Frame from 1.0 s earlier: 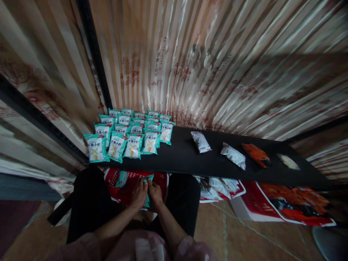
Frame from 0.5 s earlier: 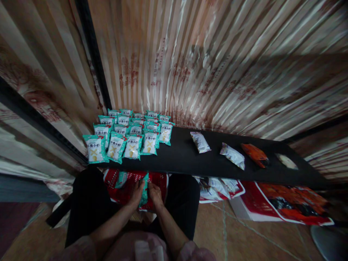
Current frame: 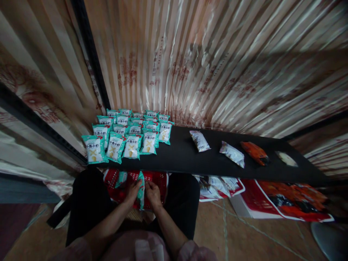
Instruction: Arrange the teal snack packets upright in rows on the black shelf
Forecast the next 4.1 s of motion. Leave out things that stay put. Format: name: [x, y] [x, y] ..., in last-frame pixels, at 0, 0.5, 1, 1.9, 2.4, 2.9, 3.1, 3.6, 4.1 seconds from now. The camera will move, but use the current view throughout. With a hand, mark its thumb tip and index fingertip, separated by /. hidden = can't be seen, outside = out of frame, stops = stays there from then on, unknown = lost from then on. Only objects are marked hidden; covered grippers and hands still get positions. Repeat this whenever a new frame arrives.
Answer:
teal snack packet: [141, 190] [138, 192] [139, 193] [145, 194] [155, 185] [160, 178] [161, 173] [166, 164] [169, 160]
left hand: [140, 180]/[143, 182] [145, 182]/[143, 183] [142, 185]/[142, 185] [148, 186]/[149, 183] [155, 184]/[154, 178] [159, 183]/[158, 178] [161, 177]/[159, 174] [166, 169]/[164, 166] [166, 166]/[164, 162]
right hand: [146, 182]/[142, 184] [146, 185]/[142, 181] [148, 185]/[147, 181] [158, 178]/[155, 185] [167, 169]/[163, 177] [173, 164]/[168, 171] [174, 165]/[168, 172] [173, 167]/[167, 168] [174, 164]/[171, 163]

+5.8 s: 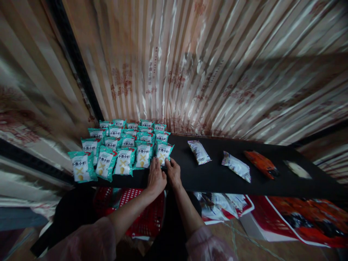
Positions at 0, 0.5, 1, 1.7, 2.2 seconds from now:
right hand: [166, 159]/[165, 157] [165, 157]/[166, 153] [164, 157]/[167, 150] [164, 158]/[167, 152] [168, 162]/[171, 158]

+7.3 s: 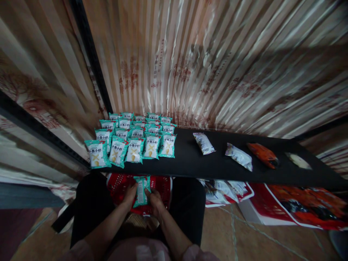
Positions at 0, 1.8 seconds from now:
teal snack packet: [141, 191] [153, 201]
left hand: [138, 183]/[139, 185] [150, 184]/[146, 185]
right hand: [144, 188]/[146, 189] [157, 187]/[156, 191]

